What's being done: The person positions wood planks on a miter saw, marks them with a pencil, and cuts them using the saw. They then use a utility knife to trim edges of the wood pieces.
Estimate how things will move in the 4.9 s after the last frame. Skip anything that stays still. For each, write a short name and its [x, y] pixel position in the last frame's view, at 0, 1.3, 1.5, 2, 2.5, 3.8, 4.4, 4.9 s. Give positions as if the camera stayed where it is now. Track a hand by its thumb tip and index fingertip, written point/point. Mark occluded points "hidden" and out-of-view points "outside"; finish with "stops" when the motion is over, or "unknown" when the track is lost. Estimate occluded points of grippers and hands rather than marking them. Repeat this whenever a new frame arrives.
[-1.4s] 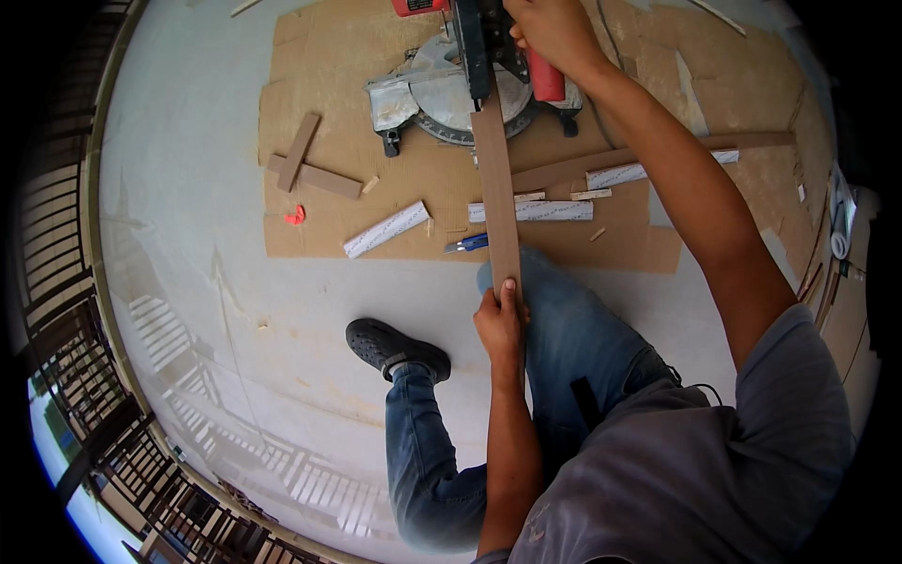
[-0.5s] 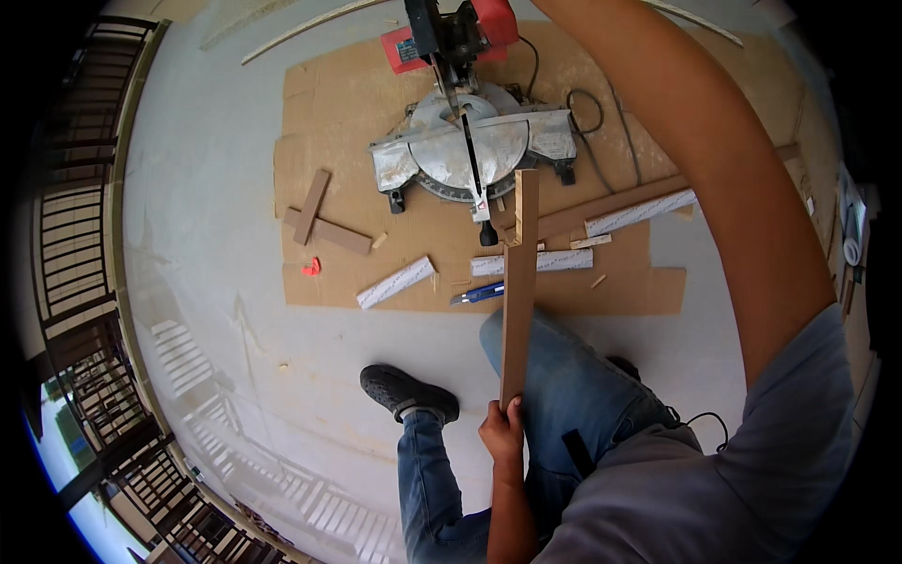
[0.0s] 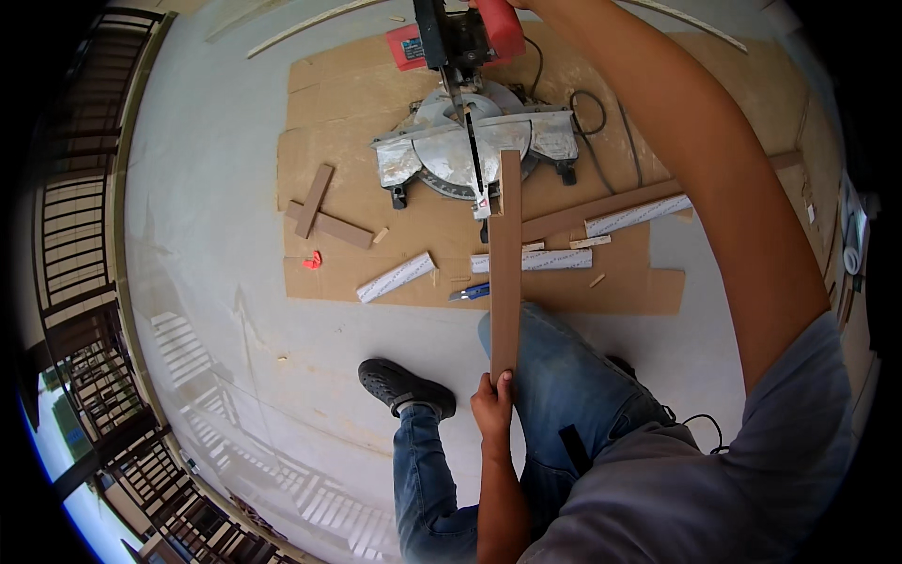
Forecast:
long notched brown wood plank: [505, 303] [495, 276] [495, 279] [495, 273] stops
red and silver miter saw: [471, 110] [459, 117] [455, 121] [451, 126] [458, 131] stops
left hand: [507, 370]/[502, 387] [500, 329]/[507, 339] [500, 328]/[506, 339] [498, 326]/[507, 340] stops
right hand: outside [479, 31]/[493, 12] [480, 34]/[493, 13] [483, 42]/[496, 19] [479, 39]/[493, 19] [485, 45]/[497, 20] stops

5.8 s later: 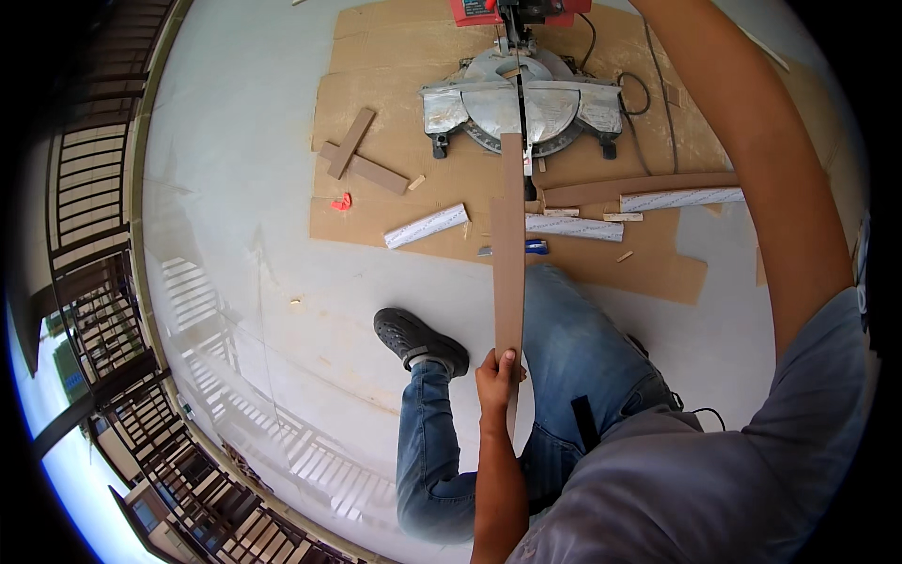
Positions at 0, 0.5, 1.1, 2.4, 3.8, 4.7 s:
long notched brown wood plank: [509, 303] [242, 436] [297, 500] [520, 288] [549, 287] [544, 306]
red and silver miter saw: [519, 78] [515, 73] [500, 73] [515, 66] stops
left hand: [510, 347]/[514, 354] [262, 458]/[307, 445] unknown

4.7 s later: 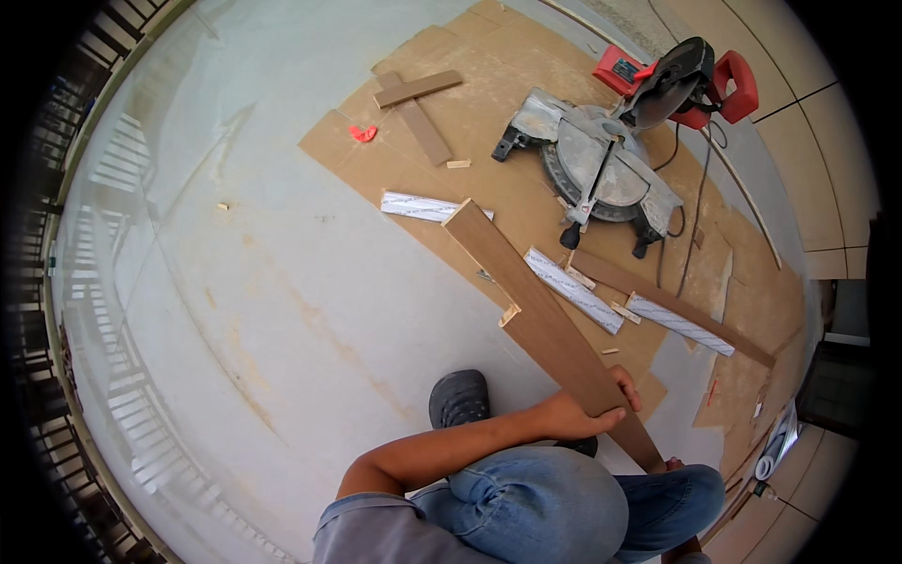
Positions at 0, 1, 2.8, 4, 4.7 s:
long notched brown wood plank: [564, 352] [550, 354] [481, 138] [504, 100] [522, 99]
left hand: [618, 413]/[630, 399] [606, 387]/[619, 359] [207, 552]/[56, 366] [505, 113]/[501, 105] [524, 106]/[518, 89]

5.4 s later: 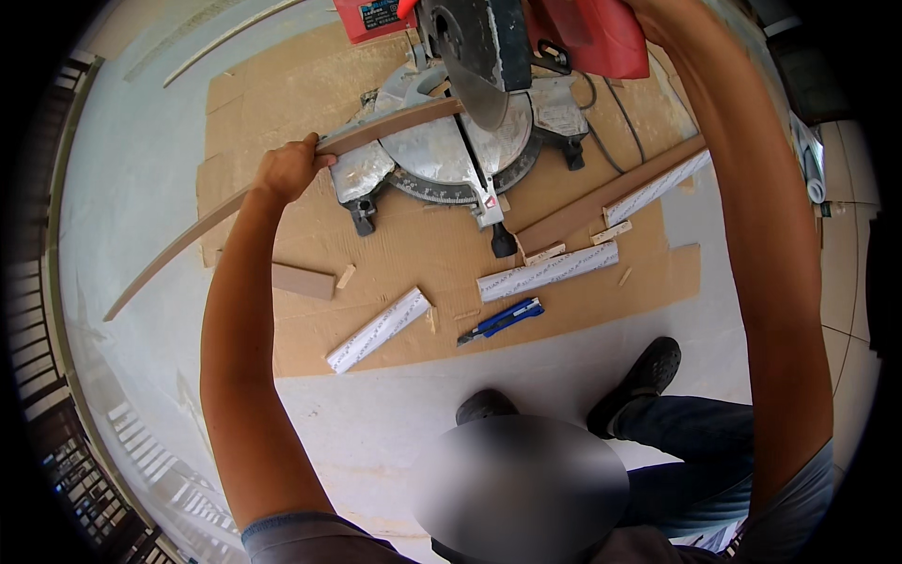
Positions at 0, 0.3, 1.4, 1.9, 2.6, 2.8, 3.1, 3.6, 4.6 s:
long notched brown wood plank: [321, 149] [320, 148] [318, 147] [322, 144] [321, 145] [321, 144] [322, 143] [323, 149] [321, 313]
red and silver miter saw: [458, 96] [457, 105] [452, 128] [450, 132] [448, 134] [449, 132] [452, 129] [458, 114] [453, 109]
left hand: [331, 158]/[309, 150] [332, 157]/[311, 149] [327, 158]/[304, 150] [333, 155]/[310, 145] [332, 155]/[309, 144] [333, 155]/[310, 144] [334, 154]/[310, 142] [333, 157]/[310, 148] [301, 340]/[268, 332]

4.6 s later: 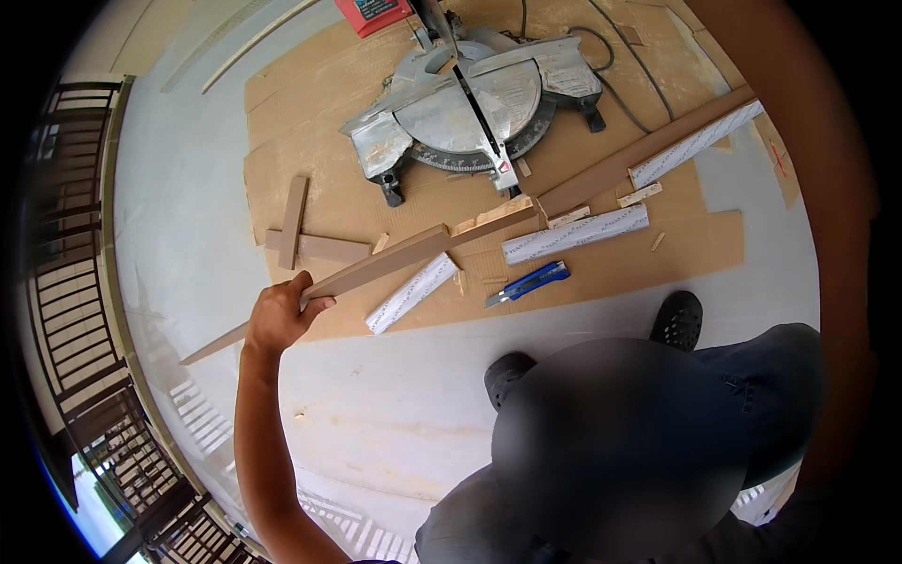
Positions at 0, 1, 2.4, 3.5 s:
long notched brown wood plank: [352, 276] [396, 301] [488, 297] [517, 263]
red and silver miter saw: [458, 82] [461, 81] [455, 64] [455, 64]
blue utility knife: [530, 283] [530, 283] [568, 293] [674, 291]
left hand: [333, 300]/[305, 294] [379, 332]/[340, 307] [421, 385]/[449, 367] [481, 327]/[482, 322]
right hand: outside outside [578, 303]/[571, 291] [646, 283]/[629, 299]

